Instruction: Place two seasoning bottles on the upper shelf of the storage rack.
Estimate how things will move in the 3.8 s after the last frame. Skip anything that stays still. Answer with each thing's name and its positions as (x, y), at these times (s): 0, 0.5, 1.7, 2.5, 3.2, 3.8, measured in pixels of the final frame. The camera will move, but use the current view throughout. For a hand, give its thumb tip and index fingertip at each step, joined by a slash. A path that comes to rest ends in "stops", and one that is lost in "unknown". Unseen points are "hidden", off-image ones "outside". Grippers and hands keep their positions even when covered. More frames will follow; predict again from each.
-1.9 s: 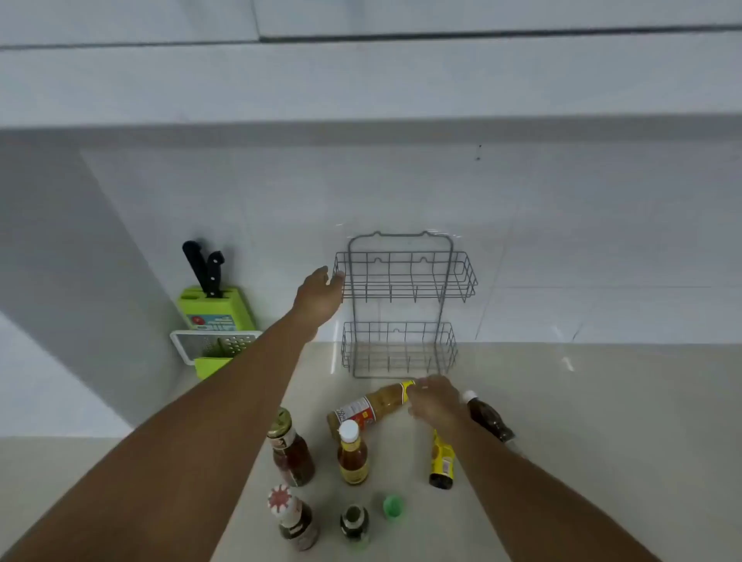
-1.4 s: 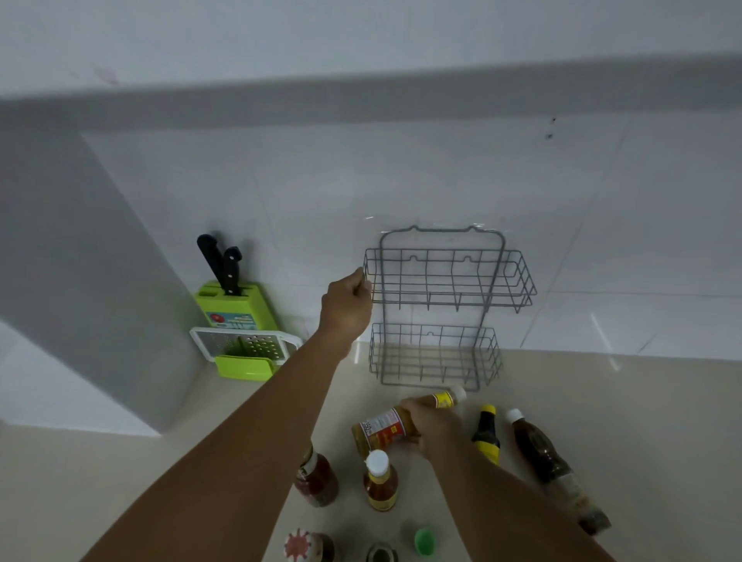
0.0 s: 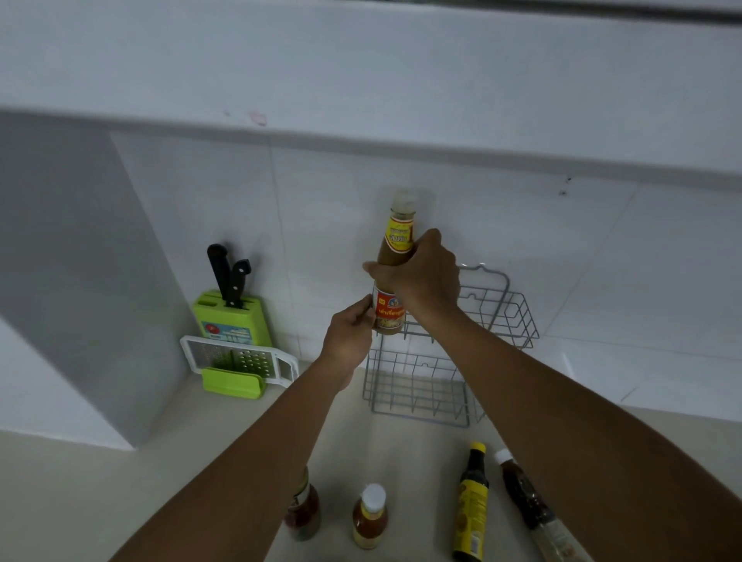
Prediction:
dark Maggi bottle with yellow cap and label: (472, 504) (472, 504) (472, 504) (496, 495) (463, 264) (451, 283)
brown fish sauce bottle with white cap: (537, 513) (537, 513) (537, 513) (557, 503) (521, 268) (476, 288)
left hand: (372, 308)/(377, 294) (370, 311)/(375, 294) (512, 444)/(496, 427) (508, 506)/(494, 464) (485, 282)/(465, 243) (469, 281)/(448, 263)
right hand: (363, 264)/(410, 249) (388, 287)/(390, 251) (553, 424)/(546, 415) (549, 522)/(557, 506) (502, 295)/(524, 260) (469, 318)/(477, 280)

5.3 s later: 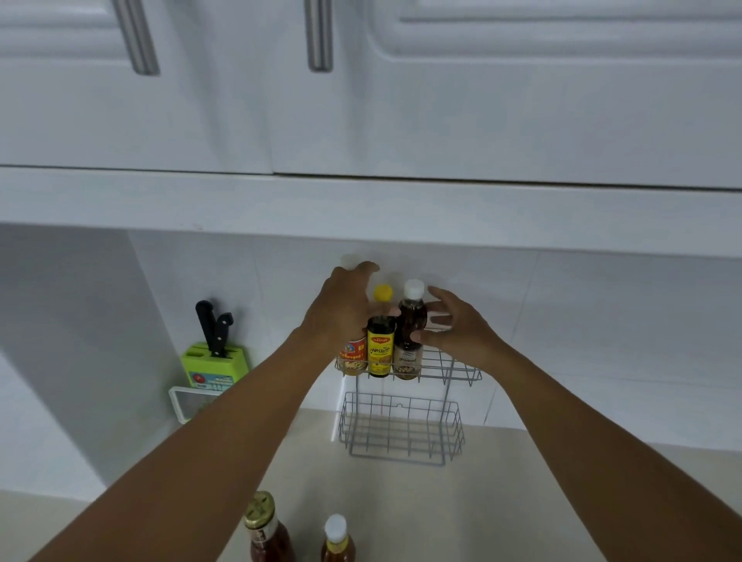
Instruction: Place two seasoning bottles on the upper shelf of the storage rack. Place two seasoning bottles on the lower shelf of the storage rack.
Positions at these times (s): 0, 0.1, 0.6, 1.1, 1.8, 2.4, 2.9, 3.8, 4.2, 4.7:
red sauce bottle with gold cap: (268, 534) (268, 534) (268, 534) (253, 540) (235, 472) (286, 444) (326, 391) (366, 406) (352, 408) (345, 408)
left hand: (400, 313)/(379, 274) (384, 300)/(369, 274) (222, 488)/(250, 456) outside/(284, 534) (266, 496)/(289, 467) (316, 468)/(323, 440) (345, 426)/(330, 387) (333, 455)/(340, 423) (331, 454)/(341, 421) (330, 456)/(336, 425)
right hand: (413, 339)/(426, 292) (428, 329)/(439, 285) (288, 468)/(270, 441) (244, 529)/(235, 493) (273, 358)/(283, 363) (319, 354)/(323, 361) (328, 369)/(340, 356) (364, 424)/(373, 402) (349, 411)/(360, 397) (337, 410)/(351, 391)

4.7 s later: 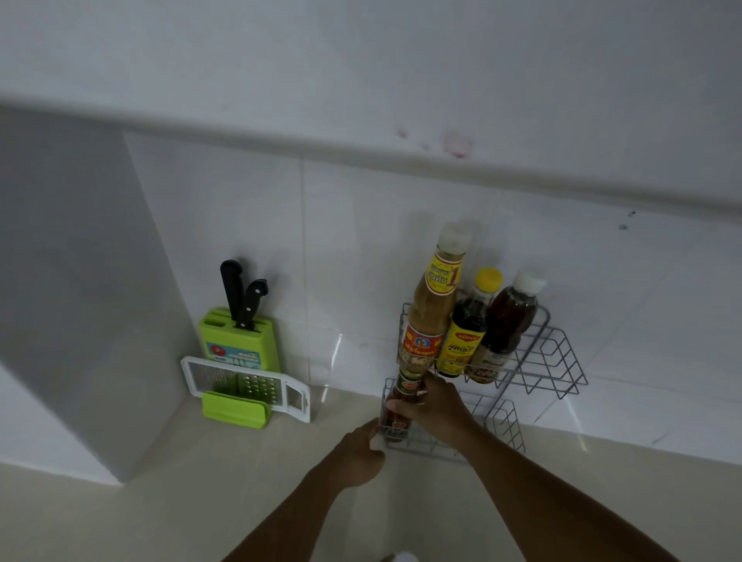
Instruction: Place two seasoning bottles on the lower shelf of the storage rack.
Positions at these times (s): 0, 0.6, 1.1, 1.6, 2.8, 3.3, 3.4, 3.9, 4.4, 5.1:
small chili sauce bottle with white cap and yellow label: (402, 557) (402, 557) (386, 498) (406, 484) (466, 427) (458, 416) (453, 411) (432, 414) (443, 422) (443, 422)
left hand: (374, 455)/(376, 416) (341, 549)/(362, 521) outside/(397, 519) outside/(425, 530) (465, 484)/(446, 414) (385, 444)/(372, 405) (387, 443)/(375, 409) (383, 442)/(397, 416) (377, 449)/(381, 423) outside
right hand: (389, 407)/(401, 383) outside/(384, 521) (406, 551)/(411, 514) (524, 442)/(555, 511) (443, 448)/(448, 416) (448, 432)/(456, 398) (443, 426)/(451, 400) (423, 421)/(435, 402) (439, 432)/(457, 391) outside

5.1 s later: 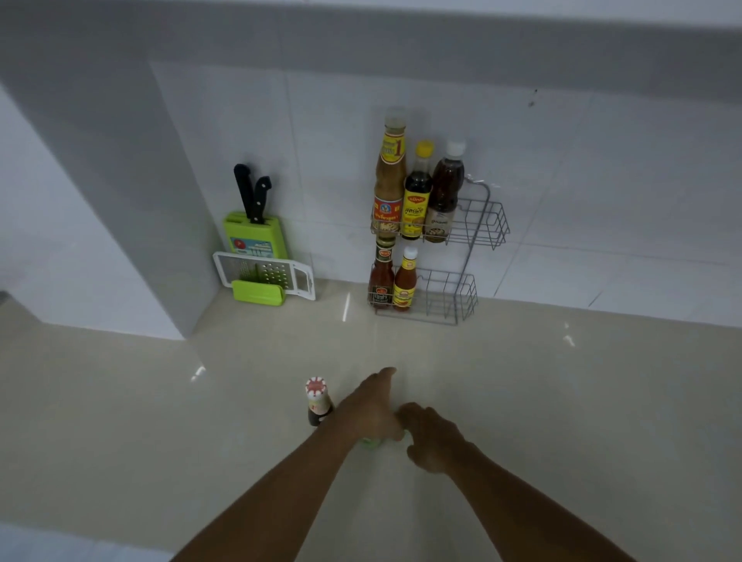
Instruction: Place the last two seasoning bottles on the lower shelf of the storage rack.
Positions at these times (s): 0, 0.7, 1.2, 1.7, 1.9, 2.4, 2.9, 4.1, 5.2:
small dark bottle with green label: (372, 440) (407, 356) (410, 309) (404, 284) (398, 305) (421, 249) (448, 270) (422, 283) (422, 283)
green bottle cap: hidden (433, 341) (432, 295) (426, 262) (430, 252) (441, 231) (463, 266) (428, 274) (428, 274)
dark sauce bottle with red-and-white top: (319, 404) (319, 404) (319, 404) (319, 404) (319, 404) (319, 404) (319, 404) (319, 404) (341, 369)
left hand: (401, 437)/(392, 369) (426, 369)/(416, 352) (421, 332)/(424, 314) (416, 306)/(413, 298) (415, 313)/(415, 305) (434, 265)/(418, 232) (364, 293)/(365, 275) (317, 339)/(335, 329) (357, 386)/(354, 380)
right hand: (417, 444)/(396, 413) (433, 358)/(426, 327) (439, 308)/(421, 282) (425, 264)/(417, 247) (420, 250)/(441, 269) (418, 228)/(423, 241) (443, 275)/(452, 264) (438, 307)/(457, 274) (366, 302)/(389, 314)

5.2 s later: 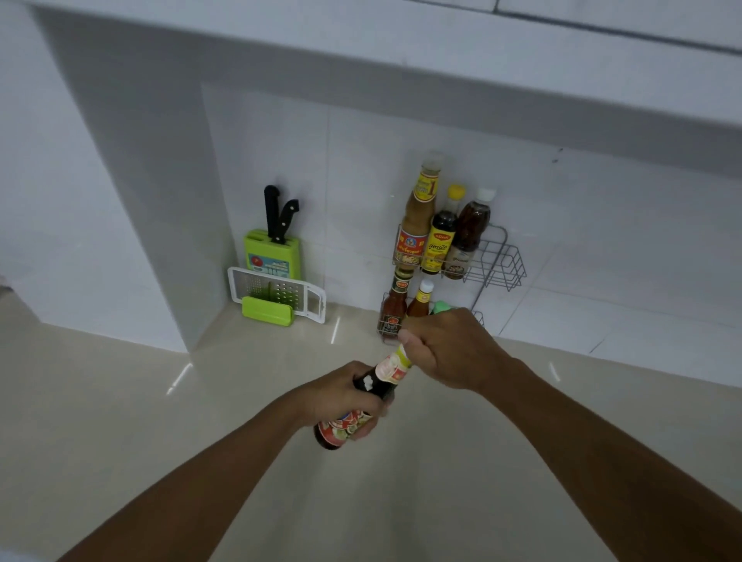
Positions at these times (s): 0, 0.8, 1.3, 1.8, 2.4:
dark sauce bottle with red-and-white top: (364, 397) (410, 346) (451, 334) (493, 314) (459, 326)
left hand: (383, 416)/(379, 410) (430, 359)/(428, 350) (466, 359)/(457, 319) (405, 324)/(394, 310) (394, 318)/(385, 310)
right hand: (401, 333)/(419, 346) (447, 329)/(462, 317) (455, 321)/(456, 318) (489, 310)/(496, 300) (456, 315)/(465, 313)

